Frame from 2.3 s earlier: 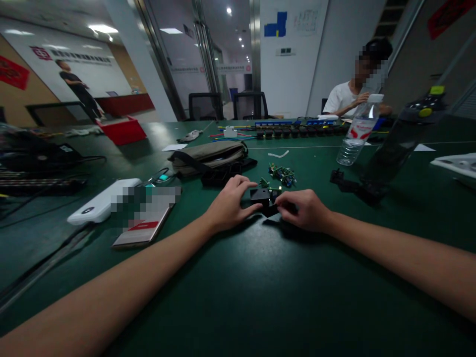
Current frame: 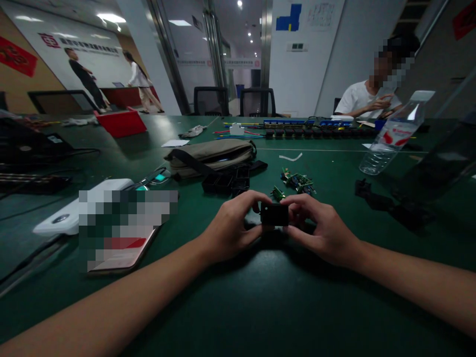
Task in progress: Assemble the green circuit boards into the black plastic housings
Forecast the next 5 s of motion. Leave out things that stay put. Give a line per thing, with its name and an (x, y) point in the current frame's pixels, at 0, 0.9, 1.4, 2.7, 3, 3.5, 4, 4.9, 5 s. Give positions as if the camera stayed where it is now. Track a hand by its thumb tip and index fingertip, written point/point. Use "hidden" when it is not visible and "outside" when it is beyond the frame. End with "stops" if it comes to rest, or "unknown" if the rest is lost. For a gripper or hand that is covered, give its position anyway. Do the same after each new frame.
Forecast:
black plastic housing: (274, 215) (272, 208) (269, 205) (269, 206) (269, 206) (268, 206) (269, 203) (264, 211) (261, 214)
left hand: (266, 225)/(271, 204) (267, 220)/(268, 200) (267, 218)/(264, 198) (266, 219)/(264, 199) (267, 219)/(264, 199) (266, 219)/(264, 199) (265, 215)/(263, 189) (276, 231)/(277, 197) (278, 236)/(277, 194)
right hand: (287, 227)/(280, 207) (289, 226)/(280, 200) (291, 227)/(279, 197) (291, 226)/(276, 196) (291, 227)/(276, 197) (291, 227)/(277, 196) (291, 226)/(279, 200) (291, 236)/(273, 217) (291, 239)/(272, 222)

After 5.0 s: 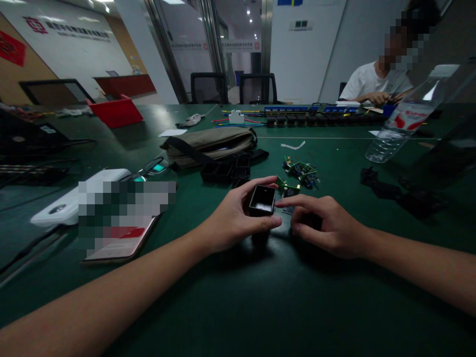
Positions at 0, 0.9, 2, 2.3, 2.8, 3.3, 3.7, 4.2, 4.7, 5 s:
black plastic housing: (262, 201) (278, 230) (280, 216) (280, 216) (276, 210) (267, 199) (267, 200) (267, 201) (266, 199) (260, 199)
green circuit board with blue components: (292, 191) (292, 191) (292, 191) (292, 191) (292, 191) (292, 191) (290, 196) (289, 197) (288, 200) (288, 202)
left hand: (281, 224)/(279, 181) (291, 255)/(286, 216) (274, 227)/(279, 208) (272, 227)/(278, 208) (277, 228)/(275, 201) (268, 214)/(266, 193) (264, 211)/(264, 194) (262, 212)/(265, 193) (266, 211)/(261, 196) (265, 213)/(261, 193)
right hand: (295, 228)/(274, 210) (293, 234)/(282, 216) (293, 233)/(284, 206) (293, 234)/(286, 207) (293, 216)/(284, 208) (297, 201)/(290, 194) (297, 199)/(297, 196) (299, 198)/(293, 193) (300, 200)/(297, 199) (297, 200)/(296, 199)

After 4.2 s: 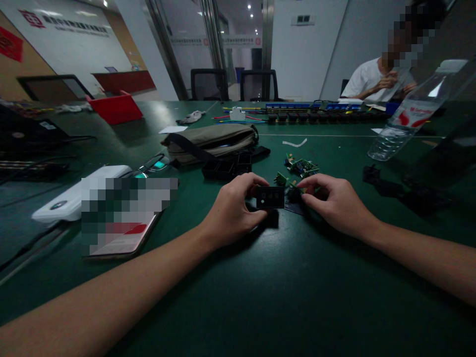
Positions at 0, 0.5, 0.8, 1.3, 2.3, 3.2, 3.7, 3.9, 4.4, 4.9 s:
black plastic housing: (270, 197) (269, 195) (263, 196) (266, 206) (279, 209) (274, 197) stops
green circuit board with blue components: (294, 193) (293, 196) (293, 198) (294, 197) (307, 190) (300, 194) stops
left hand: (265, 209)/(268, 190) (269, 207)/(264, 192) (268, 209)/(264, 189) (283, 231)/(272, 196) (277, 223)/(277, 204) (269, 210)/(272, 191) stops
right hand: (303, 195)/(297, 190) (303, 197)/(300, 196) (300, 197)/(299, 196) (298, 197)/(303, 199) (308, 198)/(299, 179) (304, 206)/(300, 188) (304, 207)/(301, 189) (303, 207)/(299, 190) (303, 208)/(297, 187) (303, 207)/(306, 191)

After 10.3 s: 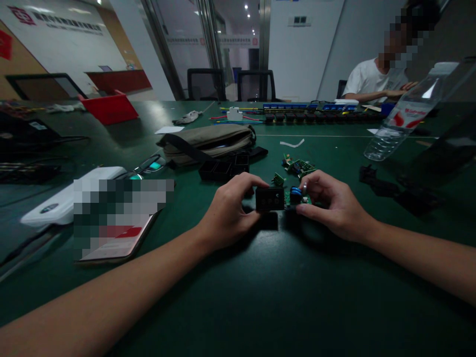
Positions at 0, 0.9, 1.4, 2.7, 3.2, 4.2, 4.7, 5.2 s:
right hand: (296, 210)/(301, 194) (293, 212)/(299, 196) (295, 213)/(299, 196) (296, 205)/(299, 191) (299, 199)/(301, 184) (296, 201)/(299, 186) (294, 204)/(296, 188) (295, 202)/(293, 186)

